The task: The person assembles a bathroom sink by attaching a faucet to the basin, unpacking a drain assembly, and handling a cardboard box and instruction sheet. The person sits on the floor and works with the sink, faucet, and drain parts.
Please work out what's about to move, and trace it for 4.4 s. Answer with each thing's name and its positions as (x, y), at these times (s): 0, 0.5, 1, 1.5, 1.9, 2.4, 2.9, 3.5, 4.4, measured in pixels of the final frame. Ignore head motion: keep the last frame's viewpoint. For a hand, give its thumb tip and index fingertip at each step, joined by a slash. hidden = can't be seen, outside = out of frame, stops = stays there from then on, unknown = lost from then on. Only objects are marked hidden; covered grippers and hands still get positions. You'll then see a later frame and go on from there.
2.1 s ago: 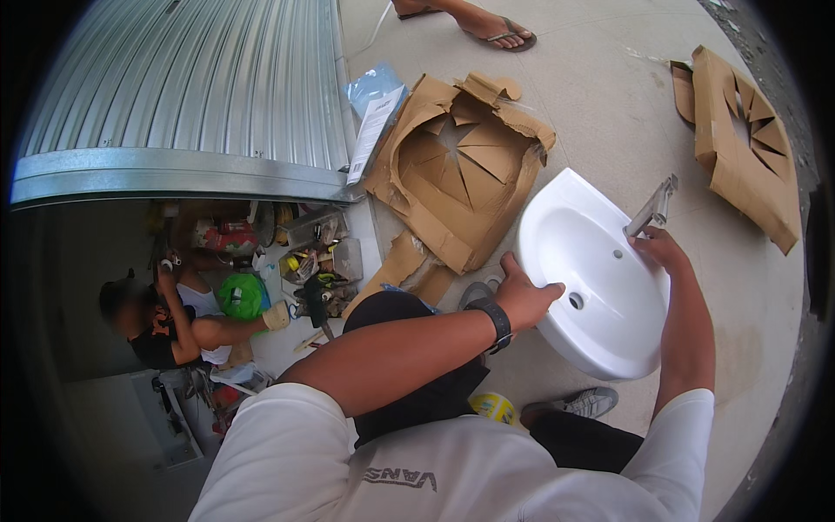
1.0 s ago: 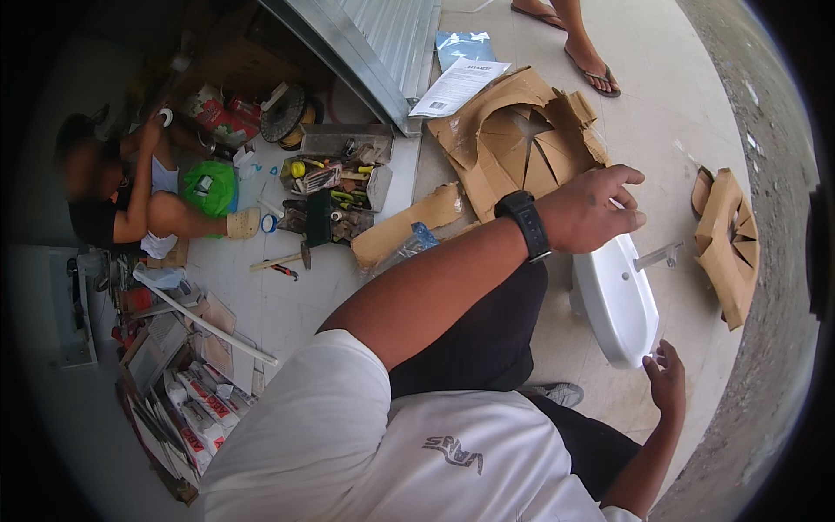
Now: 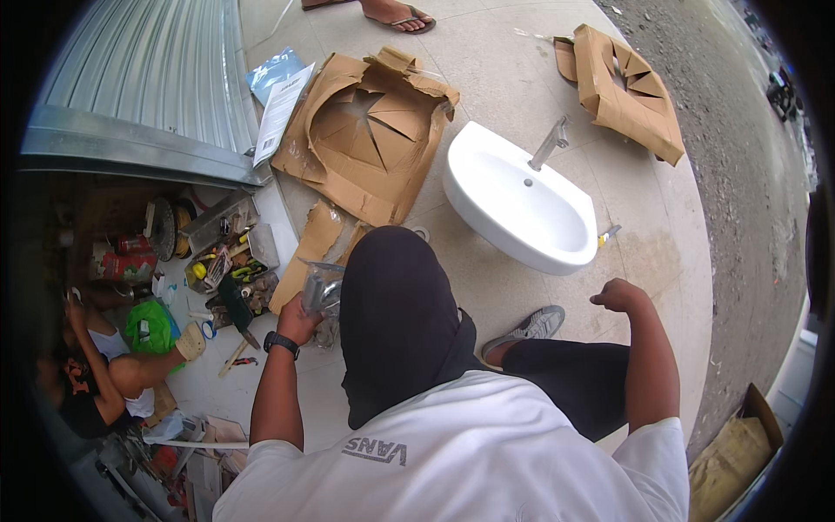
clear parts bag with blue header: (324, 292) (244, 206) (451, 294) (304, 520) outside outside outside outside outside
yellow and black utility knife: (608, 236) (596, 242) (676, 200) (488, 331) (509, 329) (521, 318) (483, 332) (454, 313) (557, 319)
left hand: (323, 314)/(316, 298) (232, 258)/(206, 233) (381, 258)/(372, 191) (306, 378)/(303, 301) (344, 353)/(325, 279) (356, 339)/(333, 264) (378, 306)/(362, 266) (394, 302)/(385, 281) (439, 378)/(430, 343)
right hand: (592, 301)/(606, 303) (575, 245)/(592, 252) (671, 217)/(663, 220) (502, 394)/(504, 355) (496, 362)/(498, 365) (520, 361)/(527, 314) (488, 369)/(504, 332) (466, 342)/(473, 312) (489, 336)/(533, 282)

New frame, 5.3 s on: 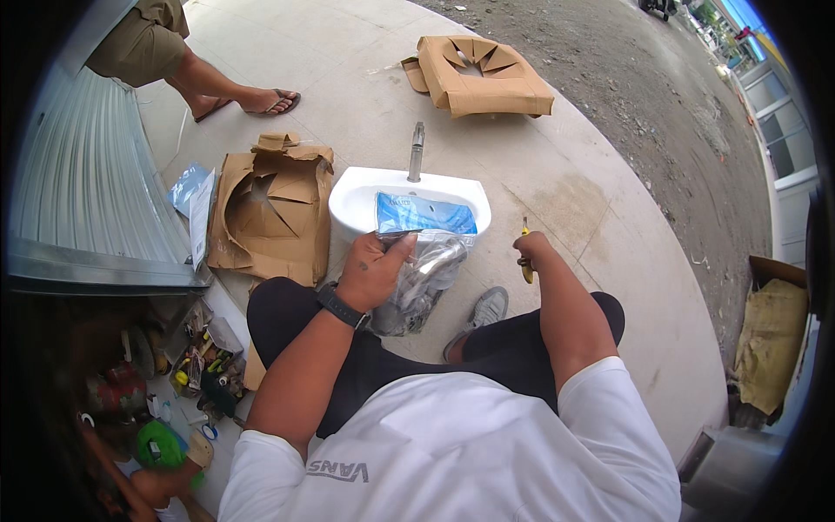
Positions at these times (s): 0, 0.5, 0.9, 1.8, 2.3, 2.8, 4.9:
clear parts bag with blue header: (424, 258) (433, 244) (432, 266) (442, 283) (436, 292) (442, 302) (424, 270)
yellow and black utility knife: (526, 251) (528, 260) (531, 272) stops
left hand: (413, 237)/(419, 241) (432, 233)/(440, 228) (428, 258)/(433, 239) (453, 286)/(461, 272) (411, 296)/(425, 271) (418, 277)/(418, 286) (378, 261)/(415, 244)
right hand: (513, 244)/(520, 247) (479, 255)/(470, 235) (465, 296)/(449, 282) (463, 311)/(469, 300) (461, 327)/(461, 302) (472, 325)/(472, 292) (486, 325)/(478, 294)

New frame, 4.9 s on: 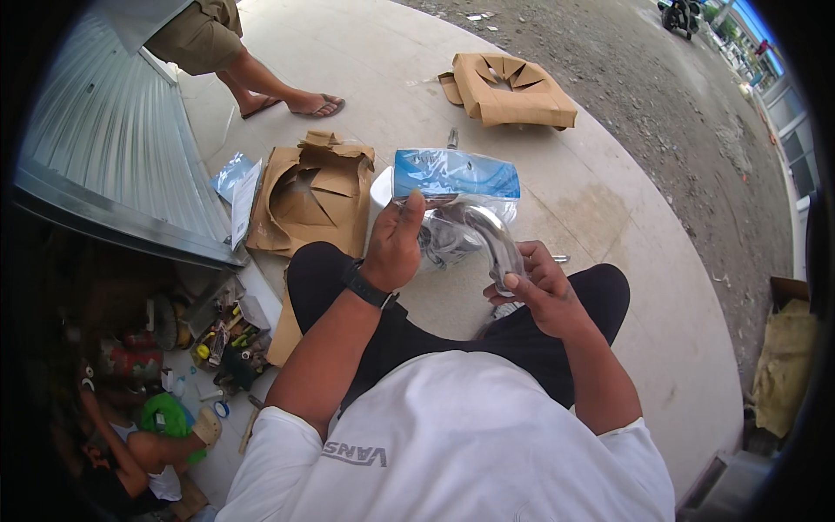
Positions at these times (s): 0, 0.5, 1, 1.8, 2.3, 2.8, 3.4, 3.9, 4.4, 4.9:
clear parts bag with blue header: (455, 215) (473, 224) (481, 229) (485, 253) (493, 269) (467, 241) (466, 233) (472, 236) (468, 241) (477, 243)
chrome pop-up drain pipe: hidden hidden hidden (514, 253) (536, 246) (571, 205) (520, 244) hidden hidden hidden
left hand: (419, 195)/(448, 193) (468, 210)/(493, 227) (475, 223)/(495, 221) (467, 231)/(490, 238) (486, 249)/(493, 254) (442, 218)/(455, 221) (439, 222)/(448, 209) (443, 217)/(453, 201) (452, 236)/(464, 216) (454, 228)/(466, 204)
right hand: (507, 269)/(501, 250) (481, 248)/(482, 262) (502, 256)/(503, 246) (512, 290)/(509, 240) (542, 258)/(551, 204) (612, 176)/(598, 171) (521, 234)/(529, 247) (510, 236)/(509, 192) (497, 254)/(511, 250) (509, 269)/(505, 246)

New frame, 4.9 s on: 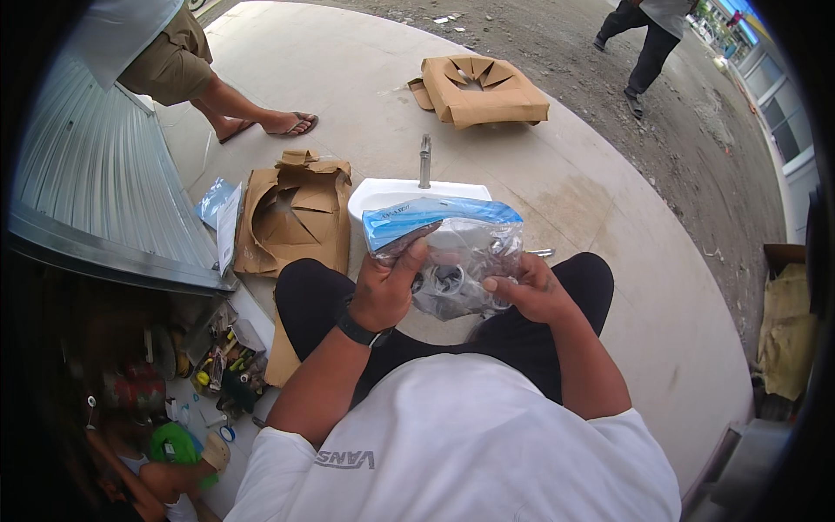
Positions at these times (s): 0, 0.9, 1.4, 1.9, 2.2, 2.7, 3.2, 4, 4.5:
clear parts bag with blue header: (450, 258) (563, 288) (626, 254) (572, 318) hidden hidden hidden (551, 339) (551, 339)
cardboard insert with star cutout: (483, 90) (483, 90) (483, 90) (483, 90) (483, 90) (483, 90) (481, 89) (733, 274) (691, 490)
torn cardboard tray insert: (295, 218) (295, 218) (295, 218) (295, 218) (295, 218) (295, 218) (298, 216) (282, 218) (322, 214)
left hand: (424, 248)/(435, 222) (493, 289)/(495, 247) (544, 260)/(544, 195) (277, 241)/(271, 220) (247, 276)/(247, 270) (305, 296)/(309, 310) (303, 292)/(306, 294) (245, 231)/(256, 230) (310, 151)/(321, 152)
right hand: (486, 281)/(481, 257) (635, 278)/(600, 270) (661, 248)/(662, 236) (574, 316)/(578, 310) (570, 300)/(578, 303) (490, 111)/(506, 137) (498, 108)/(502, 108) (728, 321)/(737, 319) (656, 517)/(657, 521)

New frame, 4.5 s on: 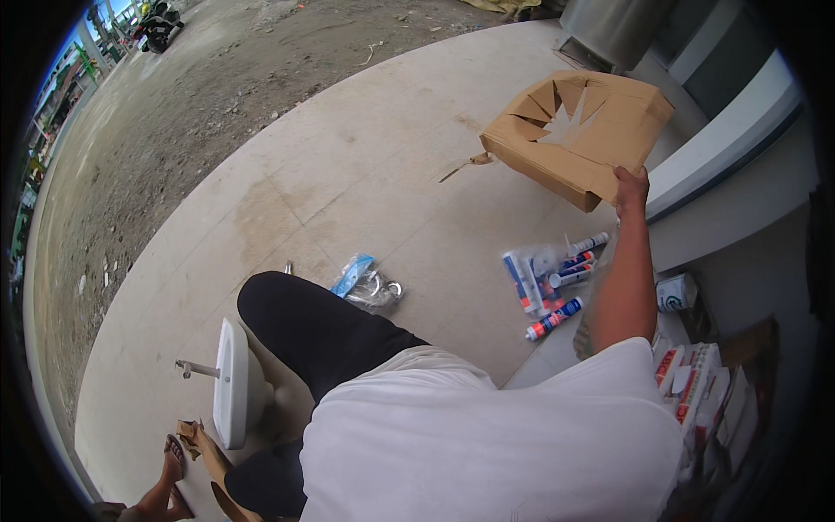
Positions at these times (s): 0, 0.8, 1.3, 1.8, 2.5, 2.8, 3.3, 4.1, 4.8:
cardboard insert with star cutout: (578, 133) (592, 229) (592, 229) (592, 229) (592, 229) (592, 229) hidden hidden hidden
torn cardboard tray insert: (219, 476) (232, 496) (213, 496) (171, 270) (610, 165) (527, 165) stops
left hand: (171, 474)/(173, 465) outside outside (102, 412)/(86, 377) (277, 268)/(267, 223) (201, 360)/(188, 336) (231, 504)/(218, 499) (294, 509)/(302, 506) outside
right hand: (615, 166)/(623, 162) (488, 234)/(504, 222) (215, 433)/(227, 407) (213, 269)/(201, 282) (616, 210)/(603, 208) (568, 253)/(562, 262) (387, 223)/(396, 225) (307, 218)/(314, 218) (301, 248)/(309, 246)

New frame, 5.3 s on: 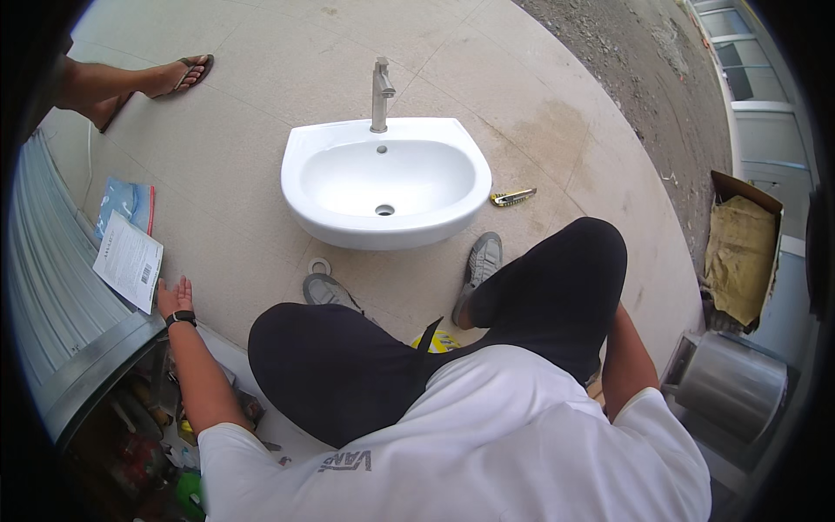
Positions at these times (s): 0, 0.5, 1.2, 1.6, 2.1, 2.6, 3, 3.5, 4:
chrome pop-up drain pipe: (464, 200) (464, 200) (464, 200) (534, 214) (566, 253) (487, 244) (504, 252) (529, 264) (505, 237)
white ring washer: (318, 268) (318, 268) (318, 268) hidden hidden hidden (580, 265) (557, 261) (528, 226)
left hand: (160, 279)/(166, 281) (166, 318)/(154, 286) (356, 320)/(342, 303) (317, 267)/(311, 256) (322, 275)/(315, 263) (400, 298)/(399, 290) (596, 277)/(595, 263) (580, 308)/(590, 284) (432, 324)/(417, 302)
right hand: (586, 274)/(579, 276) (525, 247)/(520, 247) (514, 240)/(510, 231) (542, 257)/(543, 245) (549, 278)/(554, 268) (486, 275)/(487, 263) (578, 272)/(570, 253) (563, 260)/(556, 262) (500, 241)/(520, 232)

